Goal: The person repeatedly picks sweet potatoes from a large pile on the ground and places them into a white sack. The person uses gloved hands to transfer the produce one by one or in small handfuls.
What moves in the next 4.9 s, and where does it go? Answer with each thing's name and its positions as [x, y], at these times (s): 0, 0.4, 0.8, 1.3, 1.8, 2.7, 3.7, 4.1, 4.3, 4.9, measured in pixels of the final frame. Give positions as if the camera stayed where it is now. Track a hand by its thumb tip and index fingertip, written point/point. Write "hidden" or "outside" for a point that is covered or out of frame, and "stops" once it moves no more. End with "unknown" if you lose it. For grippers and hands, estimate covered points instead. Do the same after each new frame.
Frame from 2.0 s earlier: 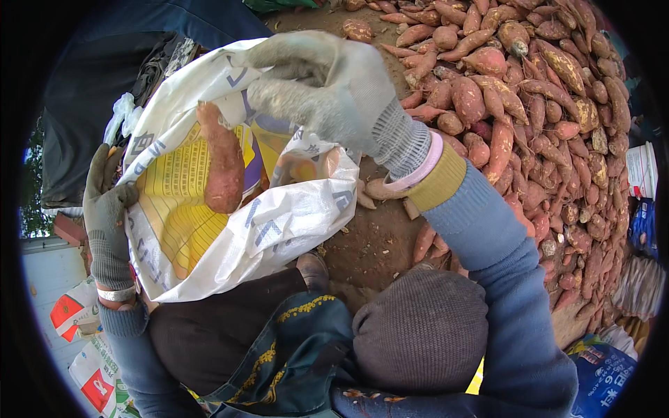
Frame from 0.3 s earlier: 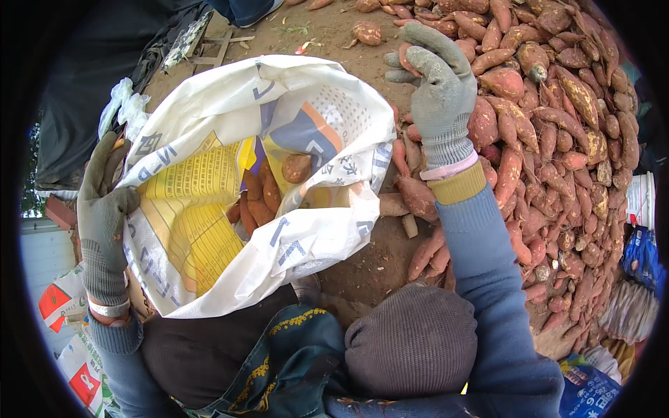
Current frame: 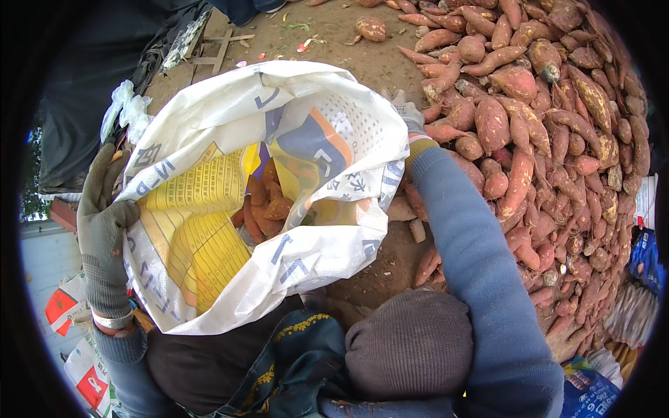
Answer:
white woven sack: [261, 193] [268, 190] [267, 179] [249, 165] [238, 173] [264, 205] [277, 189] [281, 188] [285, 192] [281, 204]
handful of brownish sweet potatoes: hidden hidden [387, 185] [387, 185] [368, 169] [289, 106] hidden hidden hidden hidden
large scuffed sweet potato: hidden hidden [479, 247] [479, 247] [479, 247] hidden [467, 210] [469, 216] [456, 226] [276, 233]
left hand: [129, 211]/[112, 150] [141, 192]/[122, 135] [145, 169]/[139, 101] [114, 161]/[110, 120] [107, 188]/[101, 149] [148, 178]/[136, 113] [148, 187]/[136, 124] [157, 182]/[147, 117] [160, 179]/[150, 115] [171, 175]/[158, 107]
right hand: [381, 114]/[389, 97] [409, 27]/[444, 13] [268, 176]/[272, 165] [428, 226]/[428, 215] [352, 225]/[357, 187] [332, 101]/[348, 23] [507, 200]/[451, 179] [518, 212]/[464, 166] [483, 225]/[446, 191] [405, 191]/[419, 143]

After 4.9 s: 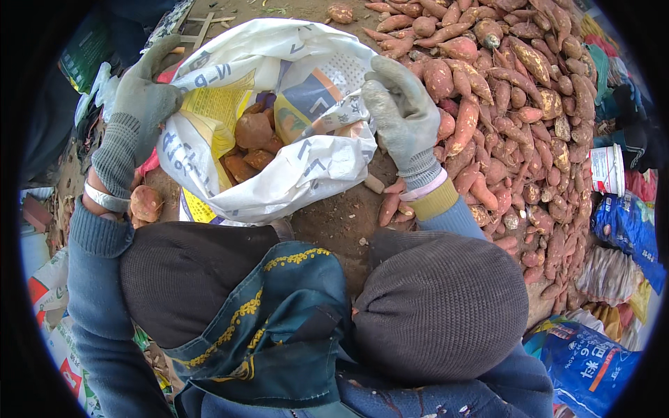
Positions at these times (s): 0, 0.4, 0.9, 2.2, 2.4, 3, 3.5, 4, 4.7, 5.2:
white woven sack: [267, 123] [276, 131] [278, 129] [280, 133] [278, 133] [281, 134] [280, 131] [281, 134] stops
tapered sweet potato: [406, 149] [406, 149] [404, 156] [317, 139] stops
very large purple-red sweet potato: [409, 123] [409, 123] [409, 123] [407, 115] [405, 117] [440, 112] [267, 130] stops
plump oval sweet potato: [438, 78] [438, 78] [438, 78] [438, 78] [438, 78] [438, 78] [438, 78] [424, 94] [287, 162] [287, 162]
long orange-red sweet potato: [464, 125] [464, 125] [464, 125] [464, 125] [464, 125] [464, 125] [464, 125] [464, 125] [464, 125] [457, 140]
left hand: [182, 91]/[180, 41] [172, 109]/[178, 53] [179, 107]/[188, 49] [178, 114]/[184, 56] [174, 118]/[179, 59] [179, 117]/[189, 57] [174, 116]/[179, 52] [173, 121]/[182, 55] [169, 116]/[177, 56] [177, 117]/[188, 55]
right hand: [366, 100]/[375, 71] [414, 185]/[423, 146] [404, 185]/[419, 148] [387, 125]/[394, 97] [388, 127]/[392, 100] [481, 104]/[476, 81] [409, 85]/[446, 59] [410, 103]/[438, 81] [415, 102]/[444, 83] [446, 173]/[463, 152]

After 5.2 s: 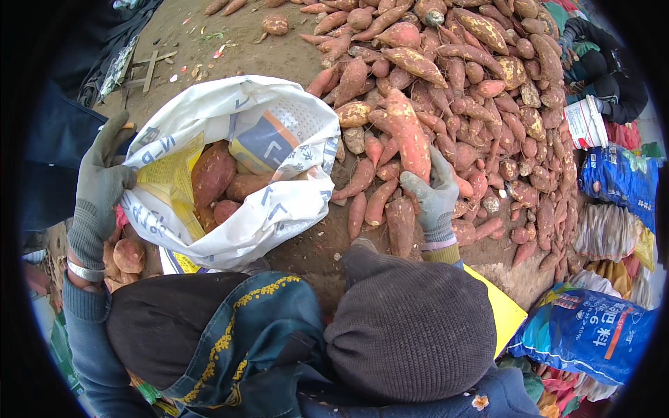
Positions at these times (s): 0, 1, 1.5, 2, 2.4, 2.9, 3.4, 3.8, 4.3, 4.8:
white woven sack: [230, 172] [226, 177] [235, 181] [234, 183] [235, 184] [232, 184] [239, 186] stops
long orange-red sweet potato: [409, 136] [207, 205] stops
round reddish sweet potato: [400, 36] [400, 36] [354, 70] [224, 197] [241, 204] stops
yellow-patched sweet potato: [353, 114] [353, 114] [353, 114] [353, 114] [340, 118] [274, 137] [234, 178] stops
thick brown-red sweet potato: hidden [412, 152] [412, 152] [412, 152] [412, 152] [412, 152] [412, 152] [412, 152] [401, 153] [384, 163]
right hand: [404, 173]/[421, 146] [289, 157]/[287, 128] [352, 86]/[357, 52] [250, 187]/[247, 138] [339, 129]/[342, 101] [273, 156]/[283, 112] [361, 146]/[379, 114] [362, 148]/[383, 118] [395, 131]/[413, 125] [377, 155]/[383, 142]

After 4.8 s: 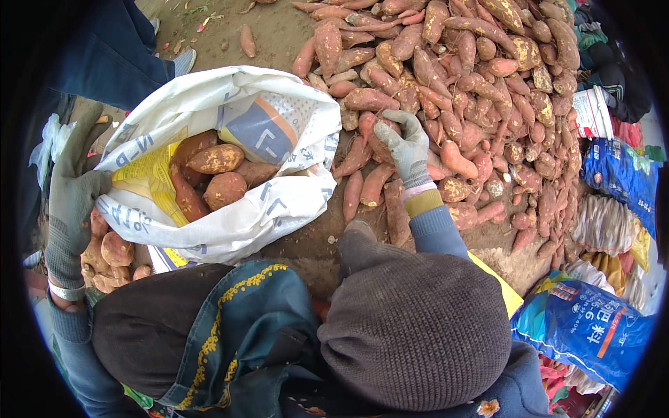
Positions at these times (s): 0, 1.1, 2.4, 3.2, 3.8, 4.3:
thick brown-red sweet potato: [385, 141] [204, 156] [184, 152] hidden hidden hidden
long brown sweet potato with a broken end: [397, 212] [397, 212] hidden [296, 120] [235, 158] [235, 158]
left hand: [102, 188]/[96, 113] [112, 169]/[108, 100] [112, 180]/[106, 111] [117, 264]/[103, 117] unknown
right hand: [375, 131]/[383, 116] [234, 168]/[229, 116] [391, 165]/[425, 153] [293, 138]/[326, 86] [369, 182]/[407, 164] [387, 185]/[398, 169]

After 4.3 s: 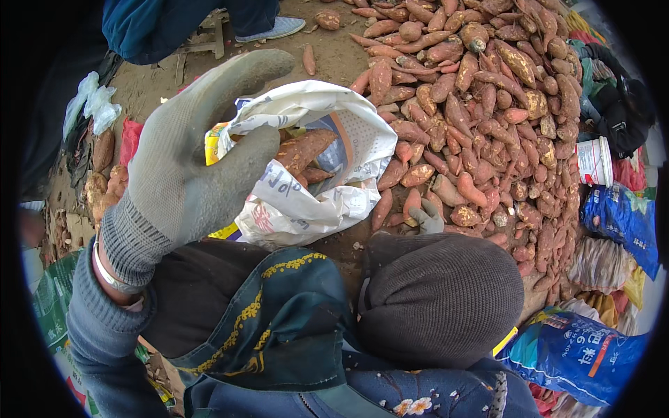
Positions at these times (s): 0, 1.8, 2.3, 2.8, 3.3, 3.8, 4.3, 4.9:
white woven sack: [308, 167] [301, 168] [299, 167] [302, 164] [289, 178] [289, 178] [289, 178] [297, 169]
small slender sweet potato: hidden [398, 222] [392, 165] [343, 180] hidden hidden hidden hidden
small thin sweet potato with a root: hidden hidden hidden hidden [359, 153] [343, 153] hidden hidden
left hand: [258, 146]/[277, 68] [261, 157]/[249, 104] [272, 157]/[262, 94] [266, 153]/[263, 95] [343, 162]/[359, 108] [348, 167]/[338, 152] [329, 160]/[324, 126] [273, 144]/[263, 125]
right hand: [410, 206]/[420, 195] [399, 228]/[404, 213] [386, 182]/[397, 153] [367, 192]/[380, 188] [394, 147]/[382, 152] [370, 159]/[358, 146] [408, 222]/[406, 211] [349, 181]/[358, 182]

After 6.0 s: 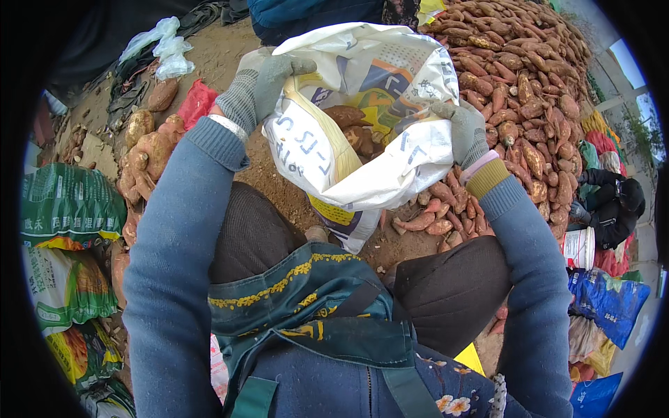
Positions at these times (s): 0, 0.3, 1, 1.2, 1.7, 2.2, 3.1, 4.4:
white woven sack: [361, 125] [361, 108] [361, 136] [371, 141] [356, 123] [359, 132] [354, 140] [372, 134]
left hand: [308, 64]/[297, 64] [284, 54]/[273, 32] [370, 185]/[368, 134] [377, 140]/[373, 111] [357, 131]/[339, 99] [367, 142]/[344, 110] [357, 154]/[336, 117] [364, 163]/[351, 127]
right hand: [436, 104]/[427, 99] [463, 81]/[453, 68] [440, 98]/[436, 92] [480, 91]/[466, 79] [369, 216]/[381, 200] [386, 179]/[402, 160] [383, 202]/[387, 177] [449, 203]/[450, 193]

